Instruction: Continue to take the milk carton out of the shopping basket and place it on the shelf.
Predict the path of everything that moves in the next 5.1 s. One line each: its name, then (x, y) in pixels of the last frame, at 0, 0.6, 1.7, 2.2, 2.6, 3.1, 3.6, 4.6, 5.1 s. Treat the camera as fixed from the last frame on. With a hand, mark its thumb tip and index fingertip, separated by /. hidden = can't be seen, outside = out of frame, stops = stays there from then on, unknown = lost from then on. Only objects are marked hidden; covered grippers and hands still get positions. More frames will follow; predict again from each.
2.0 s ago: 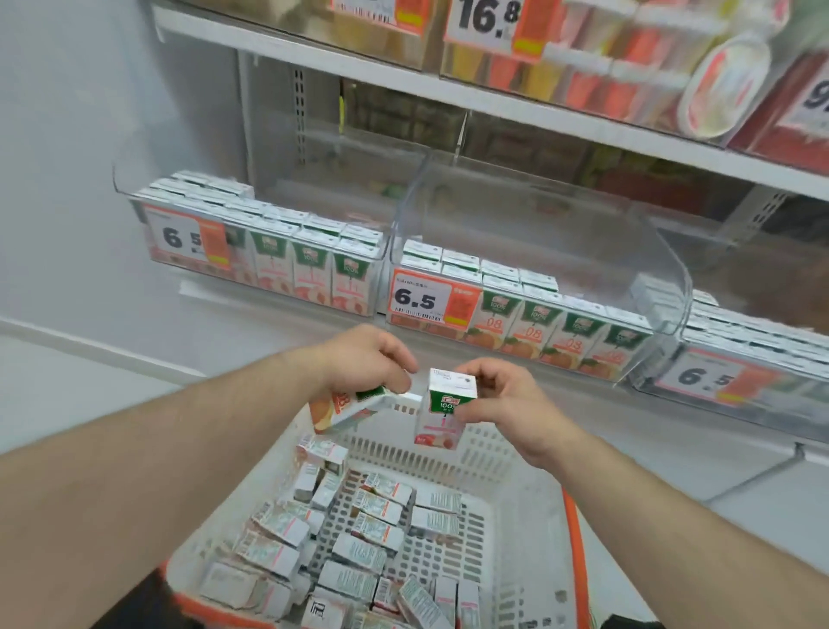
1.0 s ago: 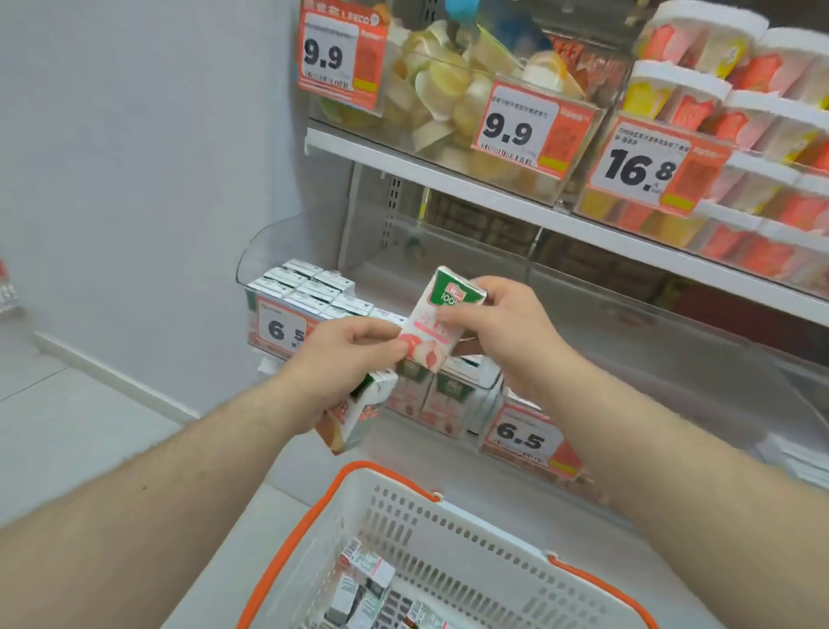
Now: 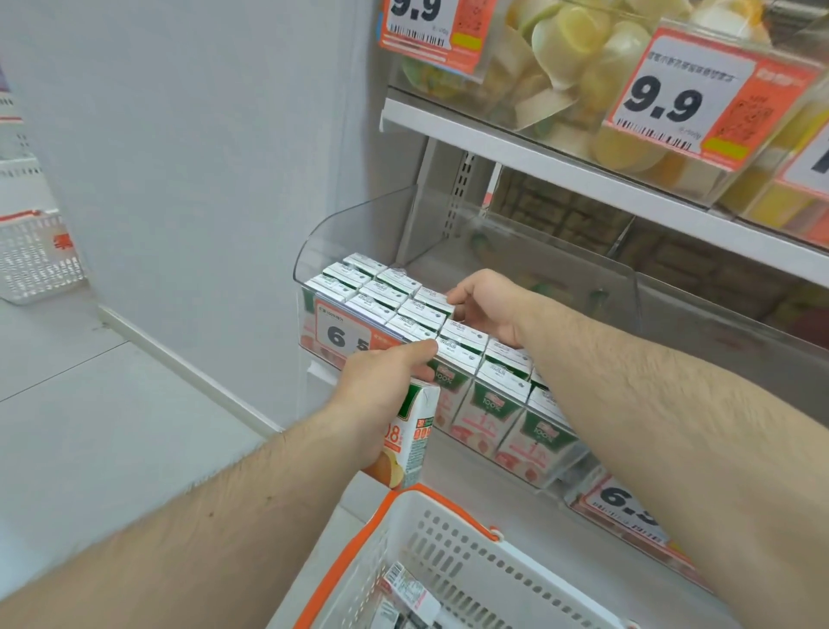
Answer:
orange and green drink carton: (405, 434) (441, 458) outside outside outside stops
pink and green peach drink carton: (411, 591) (411, 591) (411, 591) (411, 591) (411, 591) (411, 591) (411, 591) (421, 593) outside
pink and green peach drink carton: hidden hidden hidden hidden hidden hidden hidden outside (461, 604)
left hand: (435, 340)/(435, 368) (438, 328)/(468, 380) outside (732, 627)/outside (725, 616)/outside outside/(769, 595) outside (397, 606)/outside (490, 532)/(508, 595)
right hand: (446, 308)/(437, 310) (496, 269)/(488, 275) outside outside outside outside outside outside/(422, 602) outside/(560, 560)

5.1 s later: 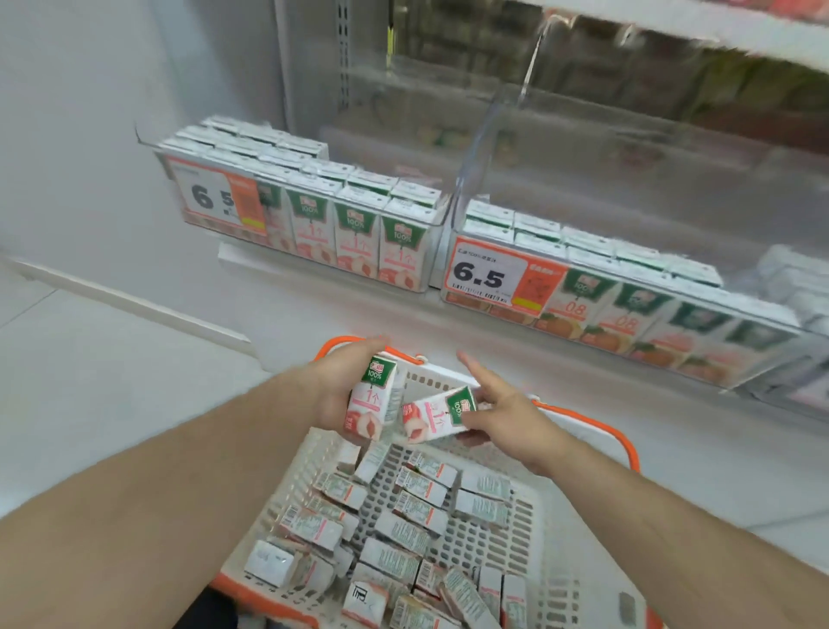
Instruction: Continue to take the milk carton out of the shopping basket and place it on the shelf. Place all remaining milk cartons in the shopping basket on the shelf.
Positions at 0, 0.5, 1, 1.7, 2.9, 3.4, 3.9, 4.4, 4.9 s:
pink and green peach drink carton: (439, 414) (506, 359) (423, 252) (332, 95) (338, 157) stops
pink and green peach drink carton: (370, 397) (359, 348) (356, 323) (253, 260) (284, 238) (320, 220) (371, 105) (377, 169) (381, 174)
left hand: (391, 344)/(406, 382) (420, 314)/(436, 311) (419, 298)/(436, 267) (278, 162)/(288, 206) (259, 121)/(299, 177) (286, 86)/(333, 151) (305, 179)/(324, 218) (318, 189)/(316, 215) (318, 189)/(323, 218)
right hand: (458, 415)/(452, 352) (502, 355)/(516, 256) (427, 271)/(465, 156) (343, 98)/(361, 84) (342, 89)/(325, 82) (317, 228)/(323, 153) (381, 101)/(394, 79) (387, 175)/(386, 182) (375, 170)/(369, 189)

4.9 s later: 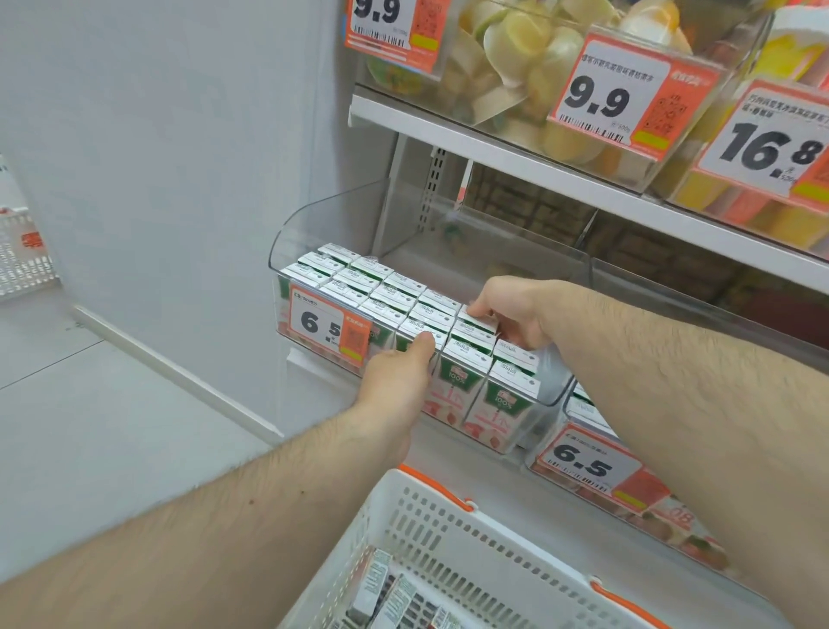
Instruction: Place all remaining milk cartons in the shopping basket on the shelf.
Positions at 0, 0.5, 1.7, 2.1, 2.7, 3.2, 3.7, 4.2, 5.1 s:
pink and green peach drink carton: hidden hidden outside (566, 591) (626, 549) (565, 438) (554, 261) (519, 343) (528, 340)
orange and green drink carton: hidden outside outside (482, 579) (489, 541) (443, 560) (407, 468) (422, 453) (552, 512)
left hand: (429, 337)/(425, 363) (458, 425)/(460, 430) outside (464, 487)/(455, 505) (493, 455)/(515, 440) (552, 480)/(542, 449) (478, 373)/(472, 340) (478, 358)/(466, 353) (577, 373)/(551, 397)
right hand: (471, 315)/(460, 329) (464, 335)/(463, 339) outside (575, 598)/(542, 581) (595, 575)/(581, 508) (562, 472)/(572, 399) (564, 240)/(565, 240) (506, 330)/(501, 320) (519, 479)/(525, 411)

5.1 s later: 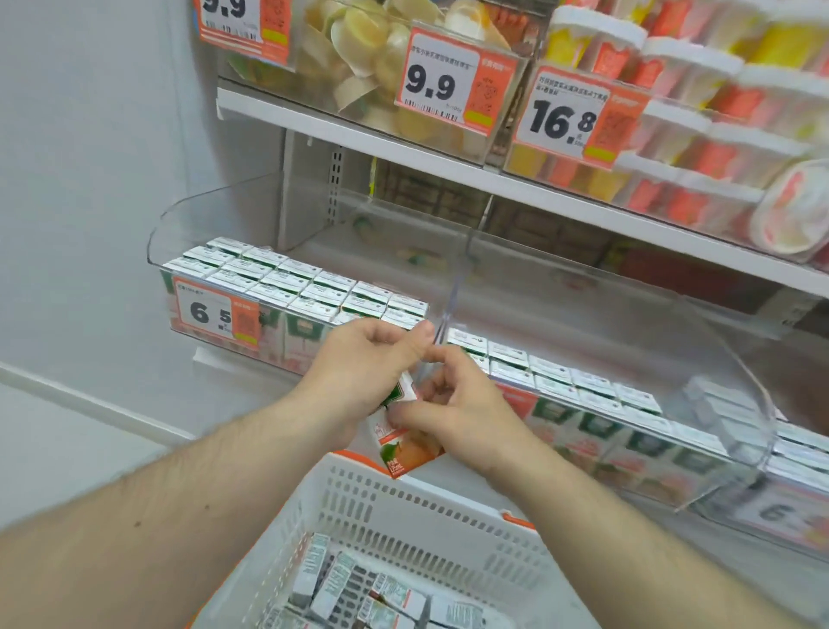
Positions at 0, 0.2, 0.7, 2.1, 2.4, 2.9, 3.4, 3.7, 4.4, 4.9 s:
orange and green drink carton: (404, 431) (476, 457) (627, 413) hidden hidden hidden (680, 412) stops
pink and green peach drink carton: outside outside outside outside outside outside outside outside outside (507, 588)
orange and green drink carton: outside outside outside outside outside outside outside outside outside (401, 536)
left hand: (430, 318)/(417, 344) (513, 351)/(487, 373) (621, 442)/(619, 425) (651, 439)/(650, 387) (654, 440)/(650, 388) (650, 443)/(642, 397) (482, 531)/(484, 517) outside outside (422, 473)/(426, 505)
right hand: (384, 413)/(400, 361) (457, 450)/(459, 409) (640, 411)/(653, 357) (647, 382)/(649, 406) (649, 377)/(646, 403) (643, 369)/(644, 398) (508, 505)/(501, 515) outside outside (514, 501)/(460, 554)

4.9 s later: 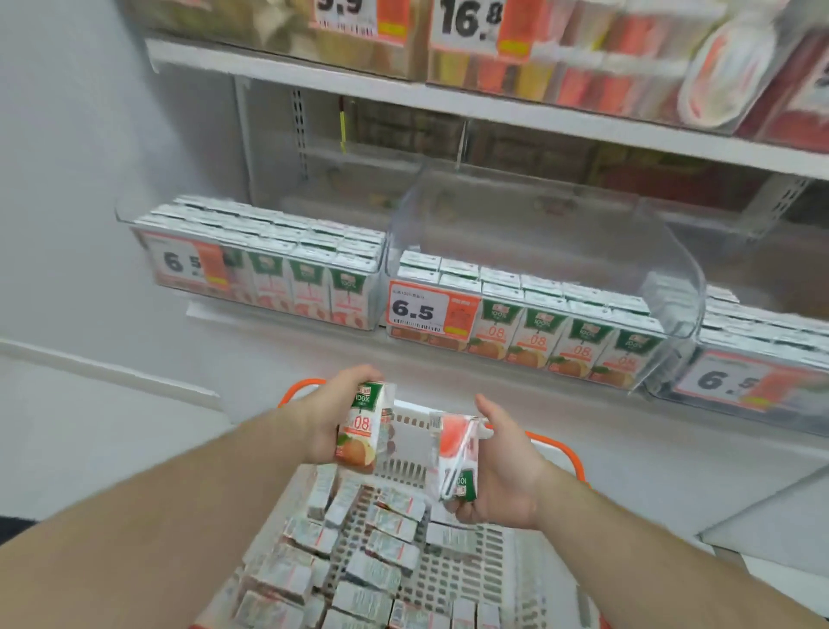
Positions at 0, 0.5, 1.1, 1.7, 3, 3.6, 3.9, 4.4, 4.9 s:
pink and green peach drink carton: (457, 458) (408, 341) (330, 306) (248, 218) (213, 195) stops
orange and green drink carton: (364, 425) (308, 368) (260, 387) hidden (184, 296) (237, 286) (337, 298) (453, 239) (427, 243)
left hand: (389, 381)/(395, 407) (348, 332)/(380, 315) (356, 360)/(363, 317) (285, 257)/(280, 211) (195, 228)/(167, 256) (198, 206)/(237, 234) (306, 198)/(346, 246) (402, 204)/(424, 230) (394, 257)/(395, 245)
right hand: (474, 398)/(424, 442) (417, 389)/(423, 366) (398, 315)/(306, 260) (243, 247)/(277, 200) (231, 202)/(236, 215) (273, 190)/(265, 202) (321, 286)/(357, 222) (444, 247)/(457, 235) (424, 258)/(430, 256)

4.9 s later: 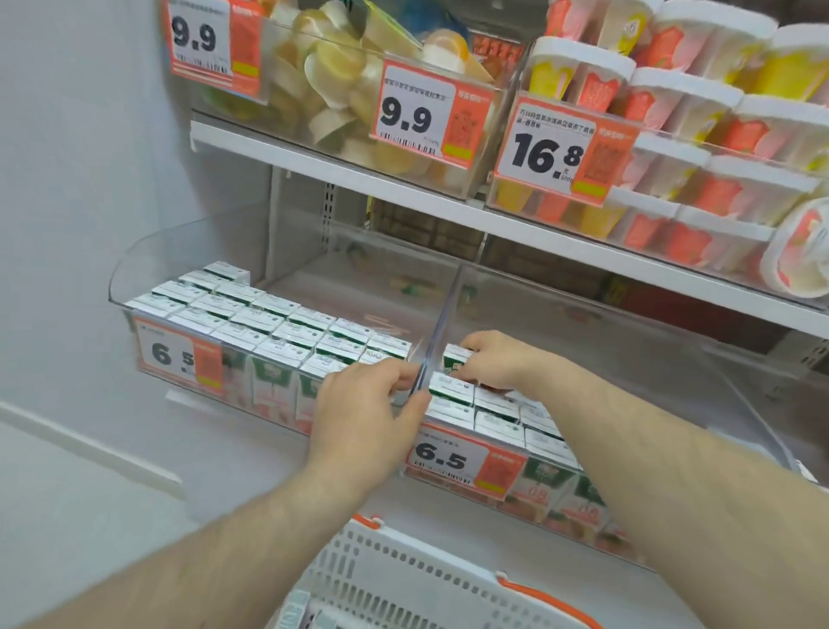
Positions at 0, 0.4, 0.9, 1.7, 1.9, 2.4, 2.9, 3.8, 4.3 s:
pink and green peach drink carton: hidden hidden hidden outside outside outside outside (457, 585) (459, 514)
pink and green peach drink carton: hidden hidden hidden outside outside outside outside (317, 620) outside
left hand: (428, 388)/(430, 373) (428, 388)/(424, 369) (426, 383)/(424, 354) outside outside outside outside (358, 526)/(381, 535) (436, 594)/(438, 527)
right hand: (453, 374)/(458, 371) (459, 370)/(451, 381) (471, 360)/(472, 370) outside outside outside outside (498, 603)/(439, 575) (493, 493)/(416, 511)

